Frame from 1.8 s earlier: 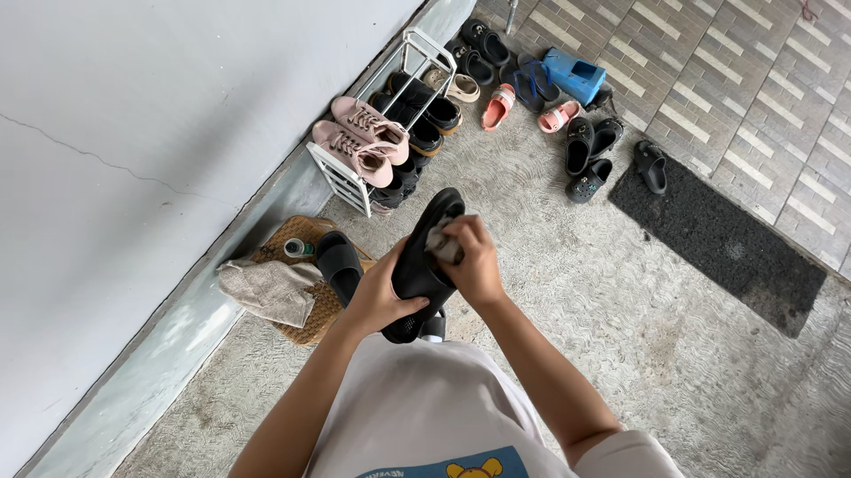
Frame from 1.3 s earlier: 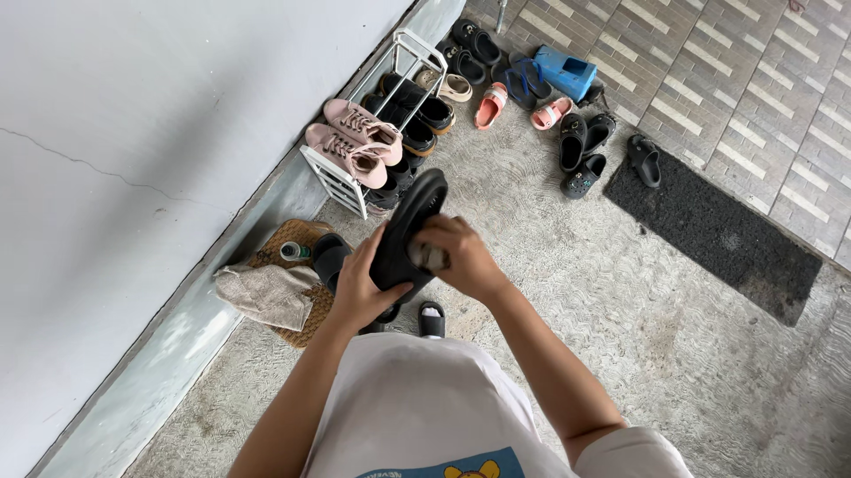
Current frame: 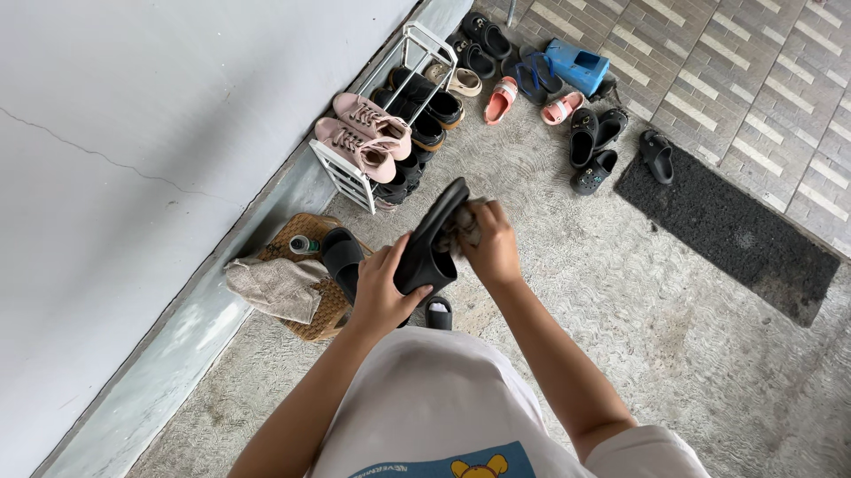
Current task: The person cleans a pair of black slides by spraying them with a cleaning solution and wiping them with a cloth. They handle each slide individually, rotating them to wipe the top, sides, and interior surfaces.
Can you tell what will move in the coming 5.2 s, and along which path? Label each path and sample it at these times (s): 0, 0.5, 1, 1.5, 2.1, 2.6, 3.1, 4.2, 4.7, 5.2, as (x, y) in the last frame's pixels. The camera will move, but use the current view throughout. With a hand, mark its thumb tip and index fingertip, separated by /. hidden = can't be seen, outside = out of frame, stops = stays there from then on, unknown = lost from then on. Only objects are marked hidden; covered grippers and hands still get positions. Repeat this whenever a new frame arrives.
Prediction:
black slide sandal: (428, 248) (422, 244) (412, 260) (416, 274) (407, 255) (411, 245) (417, 262) (423, 251) (413, 244) (419, 262)
small gray wiping cloth: (461, 228) (450, 240) (443, 250) (440, 272) (444, 229) (433, 266) (451, 239) (462, 225) (441, 250) (458, 226)
left hand: (429, 288)/(408, 233) (425, 284)/(401, 235) (419, 293)/(395, 247) (420, 303)/(404, 254) (410, 291)/(388, 245) (412, 285)/(393, 235) (419, 299)/(396, 250) (429, 286)/(404, 238) (421, 276)/(393, 234) (421, 289)/(401, 250)
right hand: (458, 235)/(467, 206) (446, 254)/(448, 227) (441, 257)/(440, 236) (436, 287)/(424, 269) (459, 241)/(451, 214) (435, 270)/(429, 268) (444, 237)/(456, 221) (468, 218)/(469, 202) (439, 258)/(433, 241) (455, 221)/(461, 209)

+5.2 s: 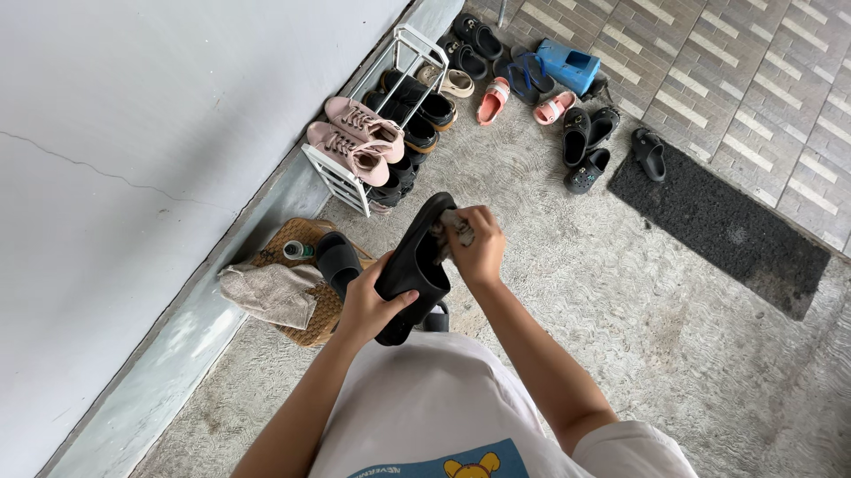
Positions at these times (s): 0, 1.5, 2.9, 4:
black slide sandal: (415, 267) (409, 275) (403, 238) (397, 225)
small gray wiping cloth: (453, 231) (441, 274) (454, 215) (450, 259)
left hand: (417, 294)/(397, 255) (399, 299)/(400, 252) (400, 257)/(377, 238) (393, 244)/(365, 209)
right hand: (450, 226)/(457, 213) (437, 304)/(431, 305) (454, 211)/(467, 204) (429, 278)/(466, 236)

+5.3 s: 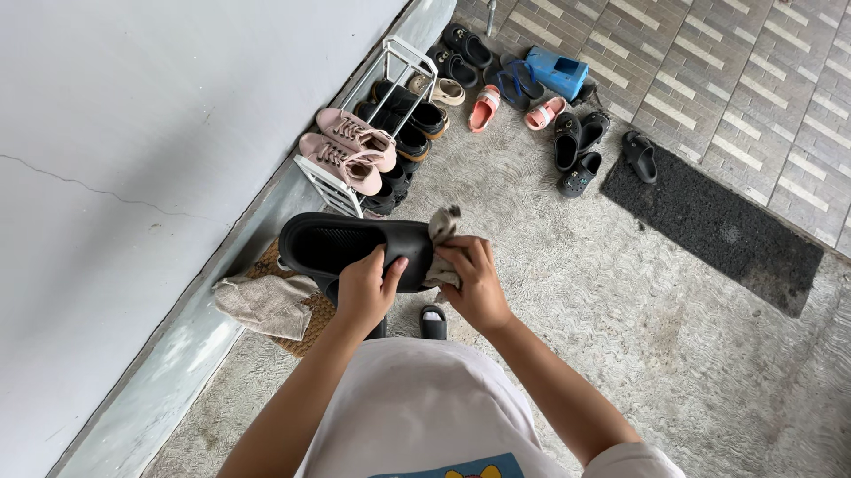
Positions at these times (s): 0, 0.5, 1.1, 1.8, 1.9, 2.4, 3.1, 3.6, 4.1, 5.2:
black slide sandal: (362, 251) (361, 245) (357, 254) (373, 266) (375, 263) (360, 248) (397, 266) (377, 226) (421, 247) (420, 262)
small gray wiping cloth: (443, 250) (428, 285) (483, 269) (439, 266) (437, 271) (485, 259) (463, 210) (411, 252) (478, 217) (469, 235)
left hand: (405, 260)/(392, 260) (398, 255)/(387, 251) (409, 273)/(392, 275) (409, 270)/(395, 259) (407, 270)/(397, 262) (376, 253)/(366, 250) (403, 261)/(406, 256) (367, 234)/(368, 225) (418, 256)/(419, 250) (420, 262)/(425, 256)
right hand: (446, 289)/(442, 252) (438, 308)/(416, 288) (447, 303)/(434, 302) (449, 275)/(439, 265) (448, 291)/(438, 275) (495, 253)/(491, 237) (462, 196)/(477, 184) (405, 265)/(424, 243) (468, 210)/(488, 197) (449, 235)/(475, 212)

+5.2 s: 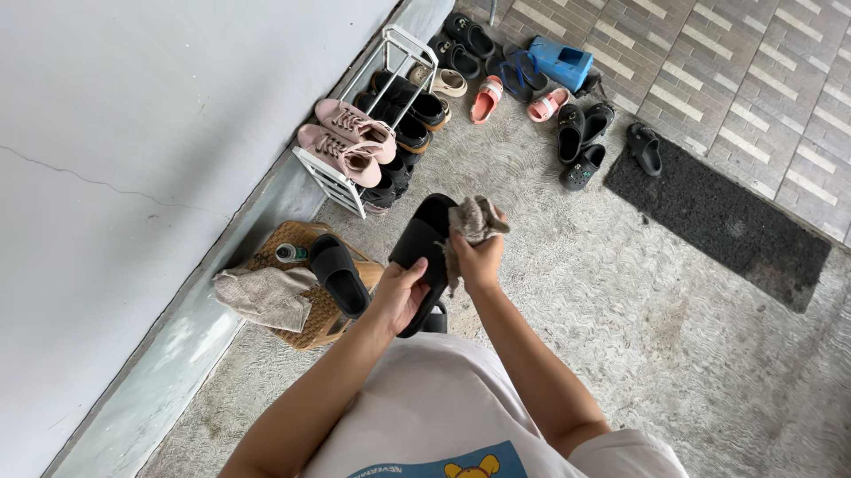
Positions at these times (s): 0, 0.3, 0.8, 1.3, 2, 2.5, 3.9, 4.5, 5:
black slide sandal: (423, 256) (463, 253) (436, 242) (425, 240) (417, 244) (419, 259) (442, 237) (396, 209) (387, 196)
small gray wiping cloth: (472, 228) (532, 224) (525, 233) (424, 258) (418, 260) (457, 234) (495, 226) (430, 266) (435, 254)
left hand: (423, 256)/(427, 250) (397, 266)/(396, 257) (409, 270)/(399, 259) (399, 276)/(394, 257) (392, 278)/(389, 258) (398, 280)/(389, 262) (422, 263)/(417, 254) (391, 243)/(388, 243) (388, 238)/(383, 240)
right hand: (452, 229)/(479, 205) (515, 222)/(529, 215) (539, 230)/(538, 216) (411, 267)/(414, 249) (408, 267)/(415, 250) (449, 230)/(462, 212) (498, 221)/(512, 208) (428, 254)/(448, 232) (415, 267)/(446, 230)

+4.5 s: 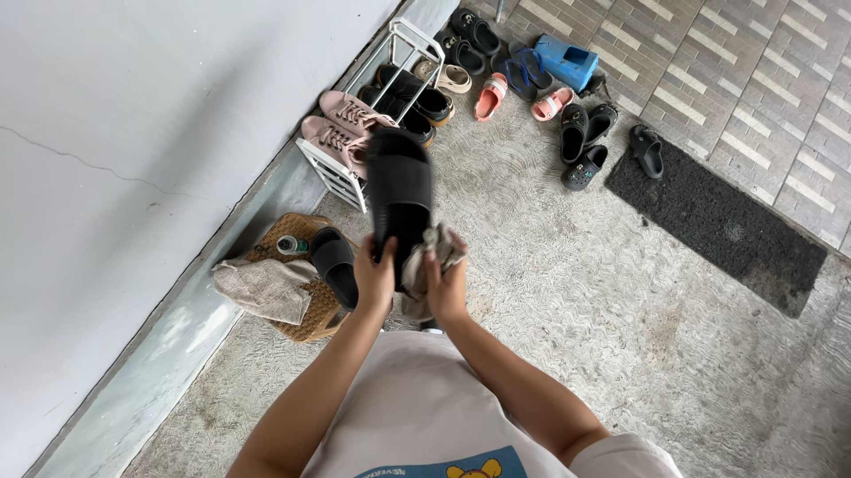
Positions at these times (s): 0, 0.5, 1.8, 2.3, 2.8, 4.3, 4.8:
black slide sandal: (399, 206) (390, 192) (417, 208) (417, 256) (294, 264) (247, 281) (247, 281)
black slide sandal: (335, 264) (335, 264) (335, 264) (335, 264) (335, 264) (344, 272) (351, 279)
small gray wiping cloth: (431, 263) (435, 253) (445, 236) (456, 225) (339, 306) (293, 288) (293, 288)
spray bottle with green label: (290, 246) (290, 246) (290, 246) (290, 246) (290, 246) (351, 255) (370, 275)
left hand: (393, 239)/(390, 239) (390, 234)/(385, 236) (404, 225)/(372, 209) (401, 266)/(383, 253) (287, 282)/(244, 280) (344, 309)/(343, 307) (365, 310)/(363, 312)
right hand: (430, 251)/(450, 229) (416, 264)/(449, 227) (443, 249)/(454, 224) (458, 228)/(474, 210) (352, 305)/(359, 289) (355, 248)/(378, 228) (378, 257)/(392, 234)

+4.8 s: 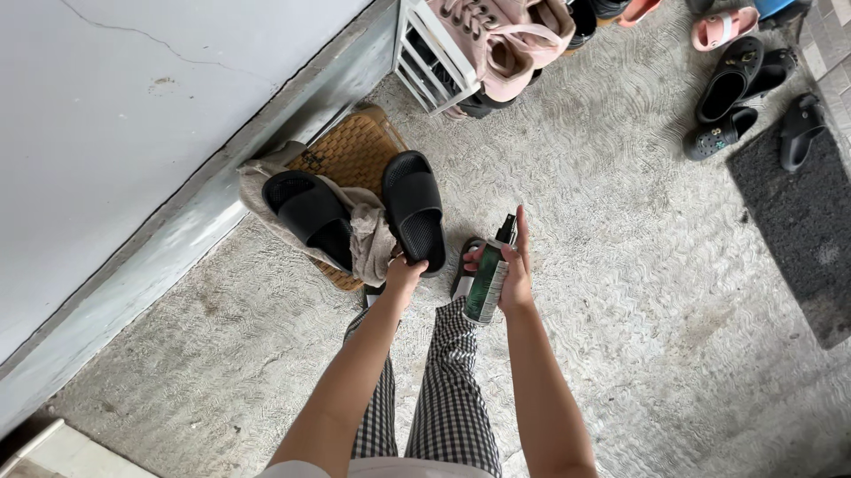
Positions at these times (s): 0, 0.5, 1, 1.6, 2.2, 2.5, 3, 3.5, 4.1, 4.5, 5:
black slide sandal: (414, 211) (484, 242) (507, 236) (515, 223) (518, 205) (537, 216) (551, 220) (561, 229) (562, 194) (540, 190) (506, 204)
spray bottle with green label: (489, 272) (561, 332) (593, 380) (590, 404) (592, 418) (623, 396) (646, 381) (692, 373) (693, 372) (656, 393) (627, 364)
left hand: (428, 261)/(422, 259) (452, 307)/(442, 295) (471, 312)/(458, 305) (504, 308)/(485, 293) (519, 298)/(495, 282) (519, 313)/(493, 297) (492, 297)/(492, 275) (504, 297)/(505, 275) (554, 271)/(541, 258) (576, 257)/(535, 250) (518, 286)/(487, 270)
right hand: (502, 246)/(521, 209) (536, 284)/(571, 252) (560, 306)/(594, 279) (548, 337)/(582, 309) (545, 343)/(576, 322) (573, 321)/(608, 296) (595, 305)/(625, 280) (646, 288)/(684, 260) (649, 297)/(685, 273) (598, 330)/(625, 303) (574, 299)/(604, 275)

